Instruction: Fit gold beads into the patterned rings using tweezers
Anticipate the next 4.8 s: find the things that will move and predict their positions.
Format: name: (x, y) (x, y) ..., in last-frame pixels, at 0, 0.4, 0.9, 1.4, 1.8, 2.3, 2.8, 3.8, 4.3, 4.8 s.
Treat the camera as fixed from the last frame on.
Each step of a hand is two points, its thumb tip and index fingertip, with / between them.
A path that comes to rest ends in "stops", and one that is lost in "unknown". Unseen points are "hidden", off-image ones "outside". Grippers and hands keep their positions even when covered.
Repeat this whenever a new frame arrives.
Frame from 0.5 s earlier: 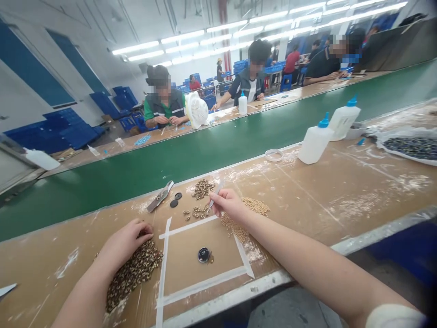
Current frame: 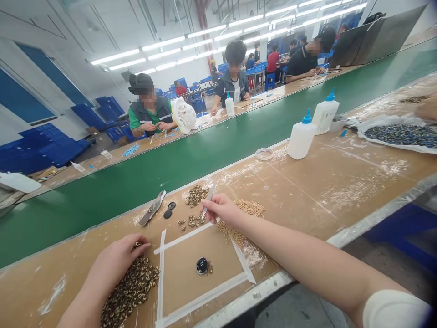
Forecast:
metal tweezers: (207, 204) (207, 204) (207, 208) (208, 209) (204, 227) (203, 241) (204, 223) (210, 200) (209, 203) (214, 194)
small patterned ring: hidden (198, 216) (201, 218) (200, 216) (204, 219) stops
left hand: (148, 243)/(146, 246) (195, 218)/(194, 216) (199, 218)/(201, 218) (199, 218)/(202, 216) (204, 219)/(206, 216) (208, 221)/(210, 217) (208, 221)/(209, 218) (210, 224)/(208, 217) (210, 226)/(207, 217) (208, 223)/(205, 218)
right hand: (201, 201)/(202, 213) (201, 202)/(203, 214) (203, 202)/(205, 215) (203, 204)/(206, 215) (196, 229)/(204, 239) (195, 254)/(207, 260) (197, 227)/(203, 237) (204, 202)/(209, 211) (202, 205)/(209, 213) (210, 189)/(211, 197)

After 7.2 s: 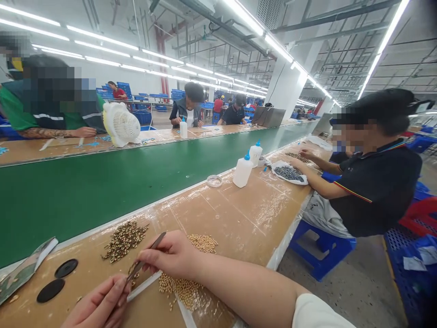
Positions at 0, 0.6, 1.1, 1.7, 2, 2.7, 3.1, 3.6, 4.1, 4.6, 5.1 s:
metal tweezers: (145, 256) (147, 253) (165, 225) (159, 234) (160, 234) (157, 249) (158, 248) (157, 259) stops
right hand: (132, 266)/(135, 266) (122, 292)/(128, 278) (150, 233)/(154, 240) (142, 245)/(145, 247) (148, 238)/(150, 246) (131, 272)/(140, 266) (131, 270)/(138, 266) (131, 279)/(133, 278) (131, 285)/(131, 284) (135, 280)/(137, 280) (134, 282)/(137, 280)

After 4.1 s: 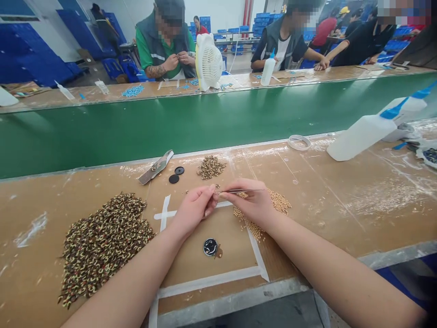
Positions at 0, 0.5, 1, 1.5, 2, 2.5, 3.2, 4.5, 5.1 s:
metal tweezers: (240, 190) (241, 190) (240, 189) (241, 184) (223, 207) (217, 226) (239, 181) (238, 178) (244, 175)
small patterned ring: (215, 190) (215, 190) (214, 190) (215, 190) (214, 194) (217, 198) (220, 203) (211, 215) (215, 214)
left hand: (216, 186)/(217, 202) (216, 186)/(219, 202) (215, 185)/(218, 202) (216, 186)/(219, 203) (214, 195)/(203, 205) (215, 190)/(207, 204) (223, 207)/(209, 215) (210, 214)/(196, 222) (214, 215)/(210, 215)
right hand: (221, 196)/(221, 195) (223, 194)/(225, 195) (223, 195)/(224, 195) (224, 189)/(226, 190) (211, 219)/(219, 225) (206, 243)/(213, 247) (231, 182)/(230, 189) (237, 173)/(236, 180) (237, 172)/(236, 180)

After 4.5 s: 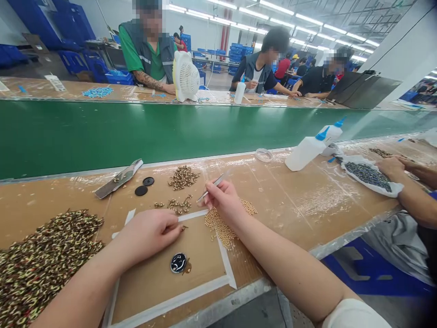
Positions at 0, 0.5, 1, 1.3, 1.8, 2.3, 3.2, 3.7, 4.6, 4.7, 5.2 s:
small patterned ring: (183, 228) (188, 227) (192, 216) (194, 209) (195, 210) (193, 208) (193, 207) (193, 208) (193, 207) (193, 208) (188, 204)
left hand: (183, 226)/(166, 237) (187, 228)/(182, 227) unknown
right hand: (209, 183)/(209, 190) (209, 182)/(209, 190) (211, 180)/(208, 188) (210, 180)/(208, 188) (206, 183)/(207, 191) (203, 189)/(205, 197) (200, 189)/(204, 198) (200, 190)/(204, 197) (198, 191)/(202, 197) (198, 191)/(202, 198) (203, 186)/(205, 194)

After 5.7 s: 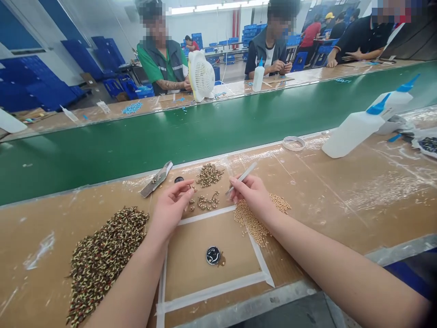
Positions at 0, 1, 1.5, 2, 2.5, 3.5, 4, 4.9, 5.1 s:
metal tweezers: (241, 179) (240, 180) (236, 182) (233, 179) (241, 173) (245, 178) (240, 189) (242, 188) (241, 192)
small patterned ring: (194, 187) (188, 201) hidden hidden hidden hidden hidden hidden hidden
small patterned ring: hidden hidden hidden hidden (190, 219) (207, 195) (217, 198) stops
left hand: (195, 190)/(194, 183) (186, 196)/(183, 196) (158, 215)/(154, 215) (162, 250)/(159, 256) (191, 220)/(187, 222) (206, 196)/(209, 196) (216, 197)/(221, 207) stops
right hand: (230, 179)/(232, 187) (229, 180)/(230, 189) (226, 182)/(227, 189) (225, 185)/(225, 187) (237, 179)/(238, 180) (239, 184)/(240, 186) (227, 197)/(225, 196) (227, 195)/(225, 194) (227, 198)/(223, 197)

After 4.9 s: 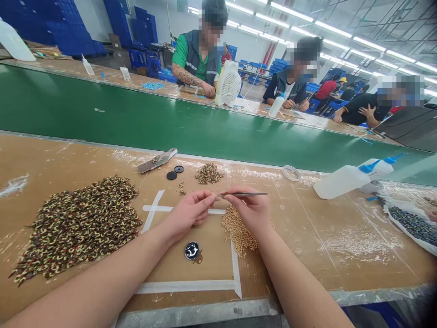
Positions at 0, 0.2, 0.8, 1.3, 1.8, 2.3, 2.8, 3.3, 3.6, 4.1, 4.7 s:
metal tweezers: (243, 194) (241, 197) (242, 195) (225, 205) (207, 225) (209, 224) (207, 226) (239, 187) (234, 189) stops
small patterned ring: (216, 195) (216, 197) (215, 197) (207, 190) (204, 192) (207, 191) (209, 192) (213, 198) (215, 205) (215, 210) (216, 211)
gold bead: (219, 195) (218, 198) (218, 197) (204, 224) hidden hidden hidden (222, 195) (216, 201) (216, 209) (217, 210)
left hand: (216, 196)/(214, 203) (216, 196)/(213, 203) (216, 197)/(215, 203) (209, 191)/(213, 186) (205, 193)/(209, 190) (207, 192)/(213, 190) (209, 192)/(208, 191) (217, 202)/(214, 195) (217, 209)/(211, 201) (218, 213)/(211, 205) (218, 214)/(210, 207)
right hand: (227, 196)/(226, 195) (226, 198)/(223, 196) (226, 197)/(224, 196) (213, 213)/(214, 214) (193, 244)/(196, 244) (195, 241)/(200, 242) (196, 243)/(199, 244) (231, 187)/(232, 188) (223, 192)/(225, 193) (221, 196)/(223, 198) (221, 199)/(222, 199)

